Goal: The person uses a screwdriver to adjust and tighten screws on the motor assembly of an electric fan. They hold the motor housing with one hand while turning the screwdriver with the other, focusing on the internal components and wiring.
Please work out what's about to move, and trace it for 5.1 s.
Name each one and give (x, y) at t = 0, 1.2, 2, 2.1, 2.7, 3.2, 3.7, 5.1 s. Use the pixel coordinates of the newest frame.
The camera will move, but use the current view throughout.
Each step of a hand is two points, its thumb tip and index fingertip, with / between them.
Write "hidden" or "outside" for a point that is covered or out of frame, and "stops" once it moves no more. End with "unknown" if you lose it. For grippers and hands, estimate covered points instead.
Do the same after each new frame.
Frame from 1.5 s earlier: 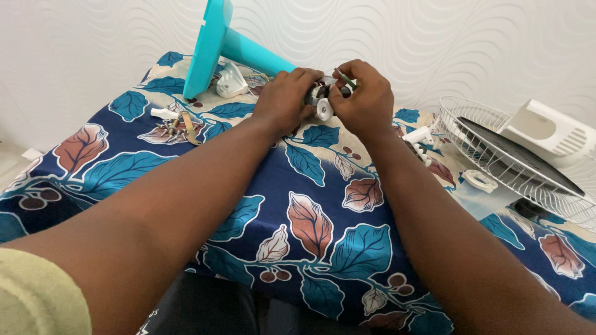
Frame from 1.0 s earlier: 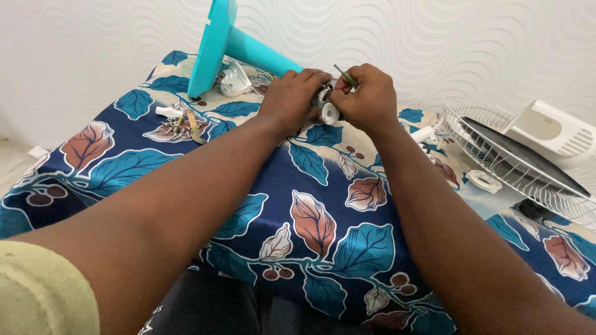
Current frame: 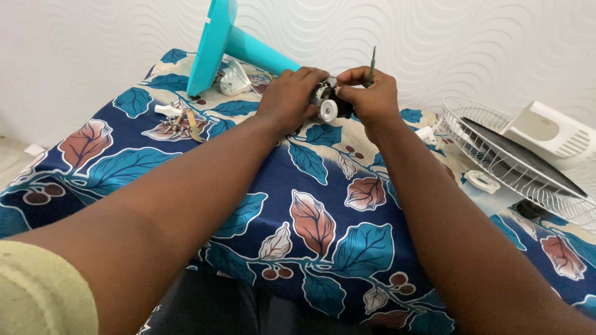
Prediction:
green-handled screwdriver: (372, 69) (367, 73) (355, 76) (365, 74) (365, 74) (367, 71) (362, 75) (359, 76)
right hand: (339, 91)/(341, 81) (343, 92)/(343, 85) (340, 90)/(347, 88) (342, 91)/(345, 92) (339, 93)/(340, 90) (340, 94)/(346, 90) (338, 90)/(342, 89) (339, 93)/(339, 93)

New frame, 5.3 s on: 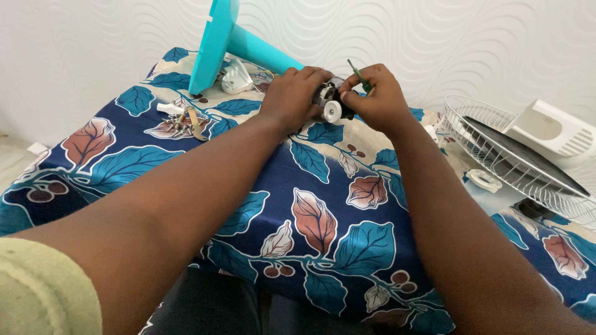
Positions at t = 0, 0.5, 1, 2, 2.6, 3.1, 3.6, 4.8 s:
green-handled screwdriver: (360, 77) (358, 83) (353, 108) (368, 76) (351, 74) (366, 67) (369, 75) (354, 96)
left hand: (320, 112)/(329, 75) (316, 110)/(325, 71) (315, 105)/(317, 68) (319, 112)/(329, 75) (321, 113)/(334, 78) (320, 114)/(333, 79) (319, 114)/(331, 79) (318, 111)/(327, 90)
right hand: (344, 97)/(344, 91) (347, 94)/(354, 88) (336, 134)/(343, 131) (349, 93)/(351, 86) (349, 94)/(350, 85) (344, 101)/(351, 92) (347, 88)/(356, 90) (365, 98)/(367, 100)

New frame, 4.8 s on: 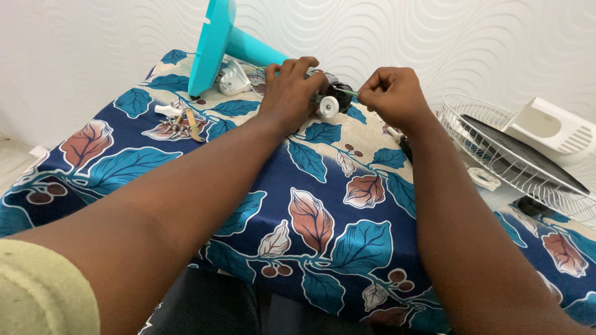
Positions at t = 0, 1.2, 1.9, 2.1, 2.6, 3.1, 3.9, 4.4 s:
right hand: (362, 95)/(364, 97) (361, 96)/(365, 100) (359, 97)/(366, 96) (359, 97)/(365, 96) (357, 89)/(361, 91) (355, 88)/(366, 86) (353, 91)/(365, 85) (358, 101)/(367, 89)

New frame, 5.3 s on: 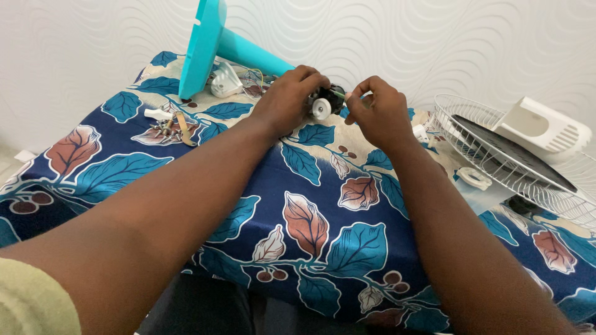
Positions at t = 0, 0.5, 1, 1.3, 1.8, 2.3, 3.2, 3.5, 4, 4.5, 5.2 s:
green-handled screwdriver: (343, 96) (354, 99) (340, 94) (341, 94) (357, 98) (355, 96) stops
left hand: (315, 114)/(326, 85) (309, 110)/(321, 83) (318, 78)/(311, 81) (322, 95)/(318, 73) (328, 135)/(325, 78) (313, 115)/(316, 71) (308, 112)/(315, 73) stops
right hand: (348, 96)/(354, 98) (345, 103)/(359, 94) (343, 95)/(359, 101) (345, 91)/(355, 112) (347, 101)/(359, 95) (348, 99)/(358, 95) (353, 89)/(363, 86) (354, 98)/(360, 89) (351, 92)/(359, 95) (352, 94)/(361, 90) (353, 95)/(359, 87)

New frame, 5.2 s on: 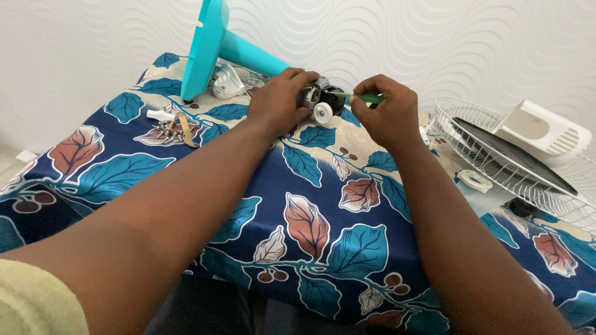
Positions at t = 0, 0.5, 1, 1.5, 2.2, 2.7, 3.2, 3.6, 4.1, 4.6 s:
right hand: (353, 98)/(359, 91) (354, 92)/(362, 91) (355, 100)/(363, 92) (351, 100)/(357, 93) (356, 101)/(362, 90) (354, 101)/(361, 92) (356, 91)/(362, 106) (354, 103)/(360, 93) (353, 103)/(358, 94) (352, 95)/(359, 105)

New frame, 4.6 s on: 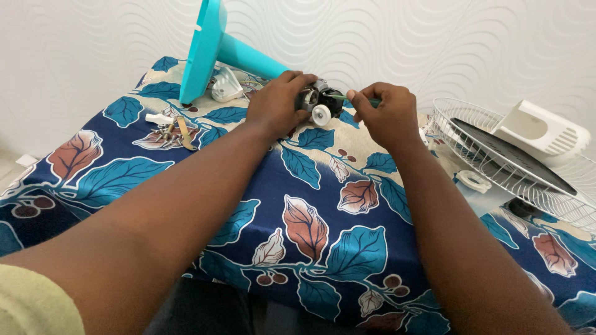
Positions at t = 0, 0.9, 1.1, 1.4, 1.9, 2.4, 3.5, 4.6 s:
green-handled screwdriver: (354, 99) (367, 102) (383, 91) (356, 101) (362, 94) (356, 97) (358, 100) (353, 99)
right hand: (350, 96)/(357, 105) (366, 87)/(366, 105) (380, 79)/(378, 89) (351, 96)/(353, 105) (354, 94)/(358, 88) (351, 98)/(353, 91) (351, 96)/(356, 97) (353, 93)/(353, 99)

